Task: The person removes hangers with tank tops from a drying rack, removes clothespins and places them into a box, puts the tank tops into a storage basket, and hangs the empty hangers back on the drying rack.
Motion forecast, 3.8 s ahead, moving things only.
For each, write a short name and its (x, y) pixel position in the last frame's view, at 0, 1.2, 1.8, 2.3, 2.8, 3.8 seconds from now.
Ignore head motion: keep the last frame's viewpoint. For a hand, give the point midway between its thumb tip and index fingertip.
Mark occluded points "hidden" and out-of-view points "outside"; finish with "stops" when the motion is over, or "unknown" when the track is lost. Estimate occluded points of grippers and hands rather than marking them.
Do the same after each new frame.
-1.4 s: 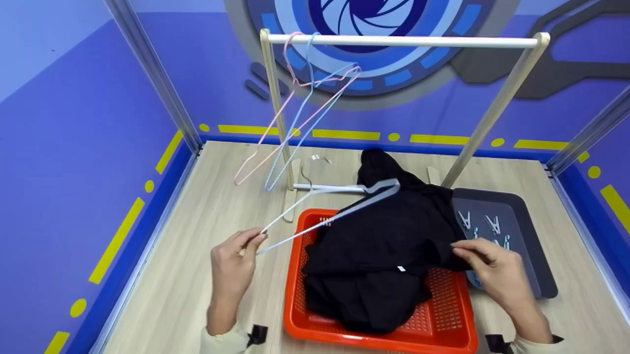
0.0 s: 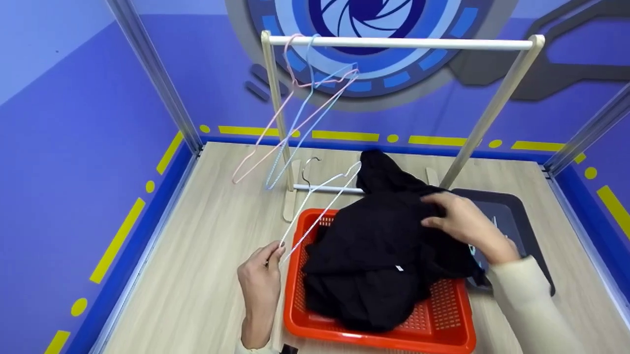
right hand: (425, 213) (419, 204) (372, 298) (380, 260) (394, 214) (414, 199)

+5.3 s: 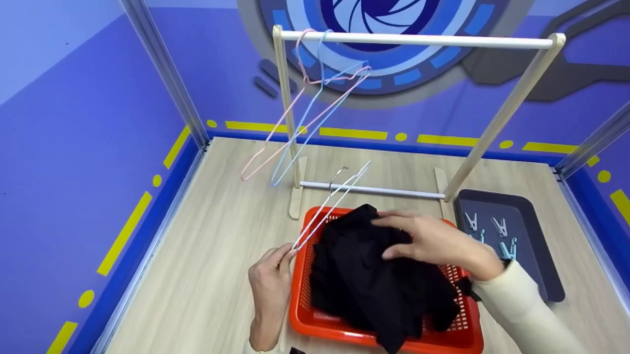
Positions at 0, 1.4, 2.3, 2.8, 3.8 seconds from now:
white wire hanger: (332, 203) (334, 203) (338, 199) (344, 174) (345, 109)
left hand: (300, 250) (302, 252) (302, 244) (301, 218) (306, 150)
right hand: (379, 244) (383, 284) (431, 251) (462, 258) (466, 266)

